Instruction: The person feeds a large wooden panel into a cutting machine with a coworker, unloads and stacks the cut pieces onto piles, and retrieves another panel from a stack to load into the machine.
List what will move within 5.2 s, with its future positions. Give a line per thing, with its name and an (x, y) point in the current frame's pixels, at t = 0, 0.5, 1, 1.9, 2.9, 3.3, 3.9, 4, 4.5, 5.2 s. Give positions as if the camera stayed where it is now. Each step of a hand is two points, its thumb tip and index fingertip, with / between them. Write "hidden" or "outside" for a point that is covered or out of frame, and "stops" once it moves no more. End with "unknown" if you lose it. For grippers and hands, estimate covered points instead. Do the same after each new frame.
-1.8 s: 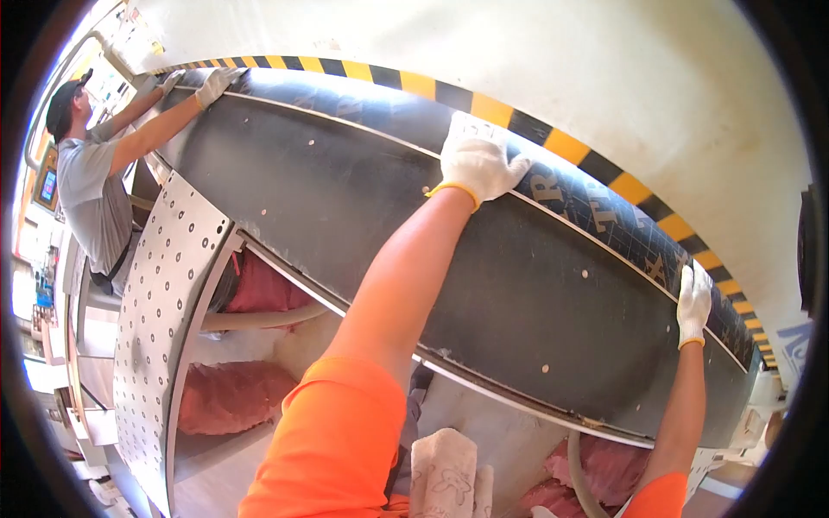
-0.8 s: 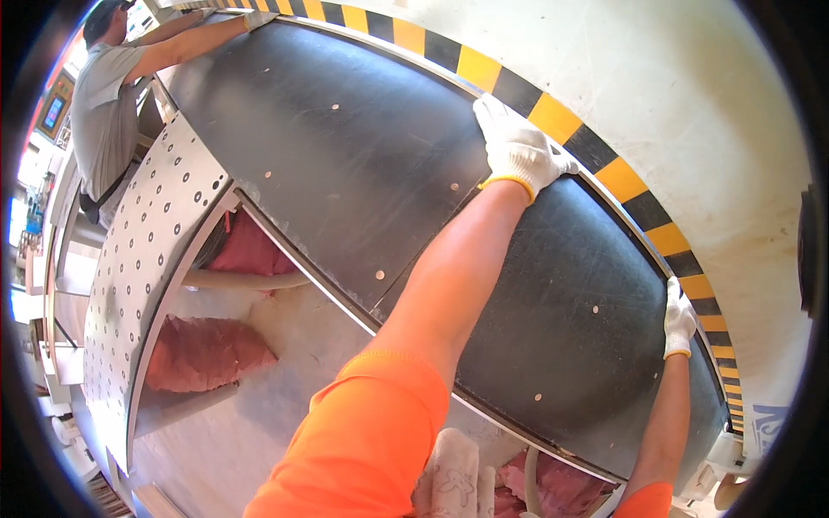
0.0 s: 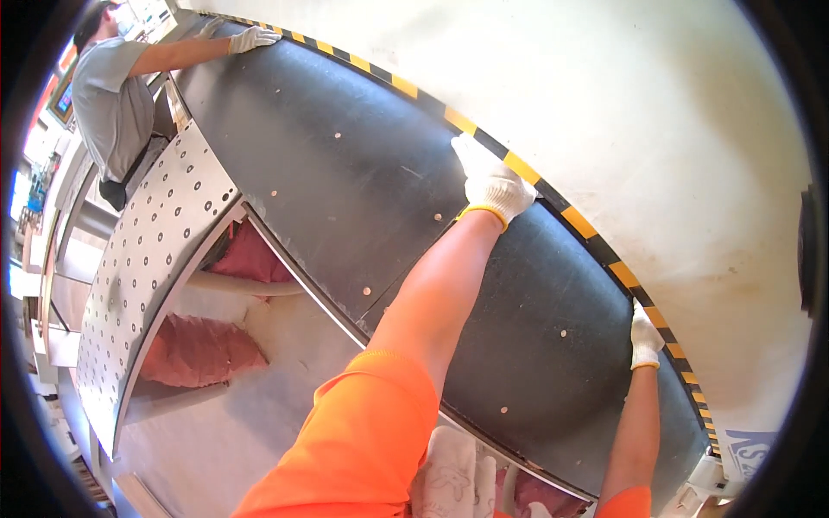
left hand: (530, 170)/(510, 139) (520, 213)/(489, 175) (349, 445)/(350, 417) outside (155, 512)/(169, 503) (164, 501)/(176, 490) (222, 501)/(231, 490) (227, 499)/(235, 488) (234, 491)/(241, 480) (245, 481)/(250, 473)
right hand: (638, 307)/(647, 297) (620, 329)/(636, 315) (465, 487)/(484, 470) outside unknown

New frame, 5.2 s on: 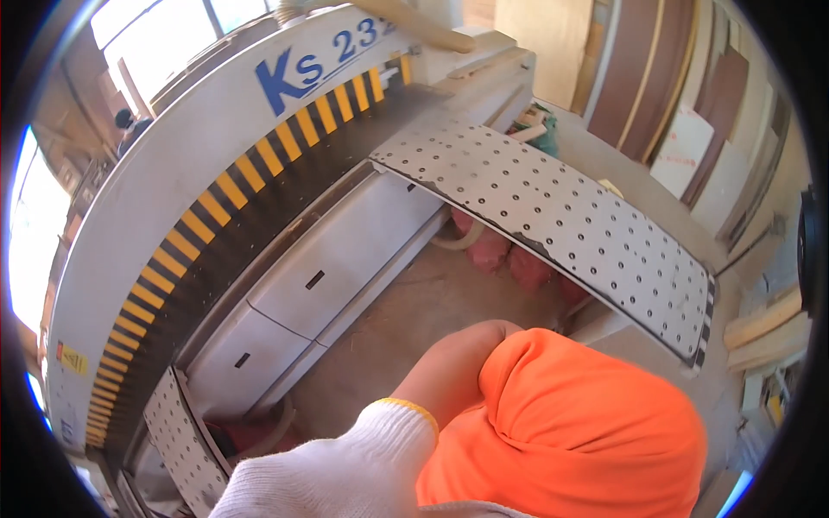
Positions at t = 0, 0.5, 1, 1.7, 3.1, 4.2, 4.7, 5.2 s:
left hand: (366, 451)/(373, 451) (398, 456)/(399, 456) (422, 502)/(429, 503) (411, 475)/(418, 477) (409, 482)/(416, 483) (413, 481)/(421, 482) (411, 478)/(416, 478) (439, 491)/(447, 489)

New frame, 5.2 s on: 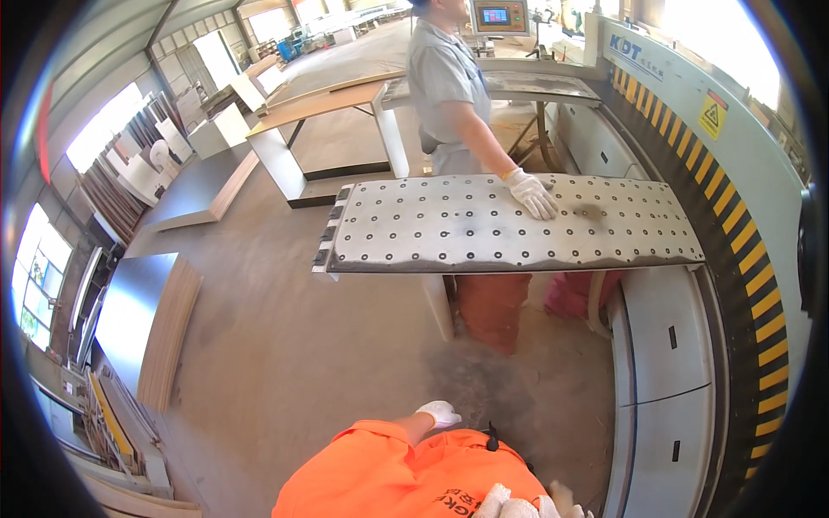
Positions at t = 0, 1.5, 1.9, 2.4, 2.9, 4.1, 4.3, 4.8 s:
large dark TRX-printed plywood panel: hidden hidden hidden hidden hidden (760, 316) (760, 316) (722, 363)
thin wooden offcut strip: hidden hidden hidden hidden (734, 334) (576, 77) hidden hidden
left hand: (461, 418)/(451, 418) (509, 415)/(496, 421) (601, 458)/(588, 455) (568, 469)/(555, 476) (621, 437)/(611, 441) (493, 441)/(482, 442) (494, 447)/(485, 447) (505, 463)/(498, 456)
right hand: (556, 486)/(554, 488) (666, 462)/(659, 462) (733, 410)/(742, 401) (755, 392)/(759, 396) (737, 417)/(744, 409) (620, 494)/(619, 489) (648, 481)/(646, 476) (664, 497)/(649, 482)

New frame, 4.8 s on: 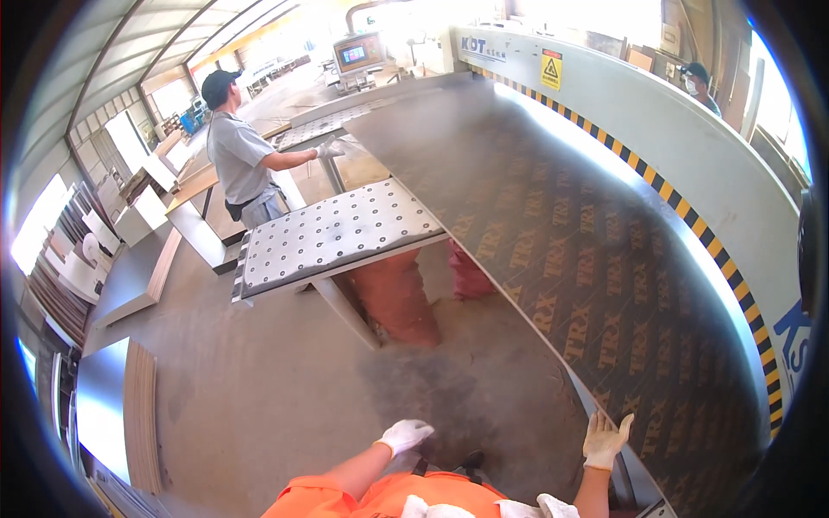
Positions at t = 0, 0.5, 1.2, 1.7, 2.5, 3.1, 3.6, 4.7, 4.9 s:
large dark TRX-printed plywood panel: (570, 253) (441, 294) (364, 324) (409, 313) (482, 321) (475, 296) (513, 280) (440, 371) (495, 335)
left hand: (433, 428)/(430, 426) (397, 354)/(407, 362) (337, 421)/(337, 423) (331, 422)/(333, 421) (336, 429)/(344, 425) (339, 449)/(344, 443) (351, 444)/(324, 456) (454, 465)/(439, 457) (450, 465)/(434, 457)
right hand: (634, 414)/(610, 408) (541, 515)/(528, 503) outside (533, 501)/(509, 505) (633, 416)/(620, 410) (621, 386)/(610, 381) (618, 390)/(609, 397) (633, 371)/(639, 355) (632, 373)/(639, 357)

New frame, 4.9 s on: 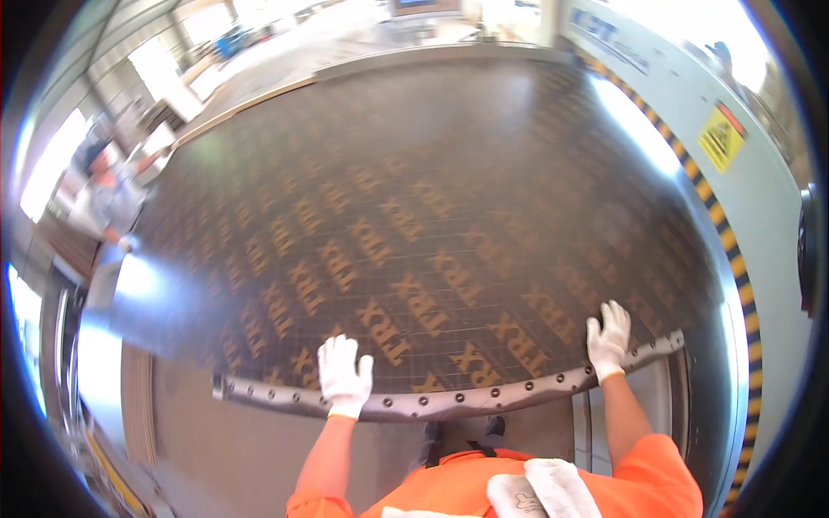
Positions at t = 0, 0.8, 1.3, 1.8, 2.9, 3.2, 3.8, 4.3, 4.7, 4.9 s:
large dark TRX-printed plywood panel: (408, 207) (485, 207) (520, 209) (515, 210) (382, 219) (431, 207) (473, 199) (380, 208) (375, 208) (395, 195)
left hand: (367, 360)/(352, 344) (356, 353)/(344, 335) (461, 372)/(456, 329) (463, 375)/(466, 331) (491, 372)/(473, 327) (489, 372)/(472, 332) (479, 375)/(462, 335) (490, 363)/(473, 322) stops
right hand: (594, 321)/(607, 306) (588, 309)/(602, 295) (613, 305)/(623, 287) (620, 304)/(634, 284) (631, 299)/(639, 276) (625, 305)/(636, 279) (642, 273)/(650, 247) unknown

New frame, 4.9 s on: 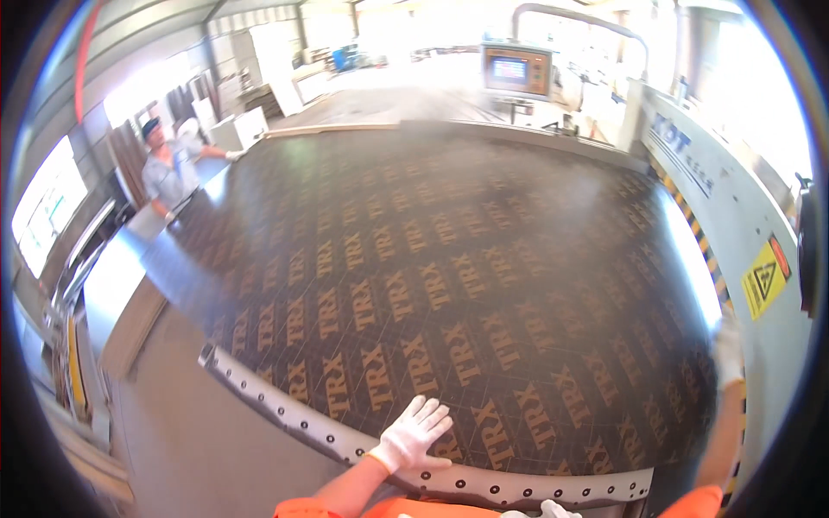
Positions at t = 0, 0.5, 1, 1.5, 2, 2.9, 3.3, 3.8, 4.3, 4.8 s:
long white pointer stick: hidden (566, 169) (560, 168) (557, 168) (572, 172) (573, 173) (570, 173) (584, 169) (789, 256) hidden
right hand: (723, 323)/(724, 309) (595, 266)/(596, 252) (590, 264)/(591, 250) (581, 264)/(583, 252) (592, 278)/(594, 265) (591, 274)/(593, 261) (586, 277)/(588, 265) (609, 271)/(610, 257) unknown

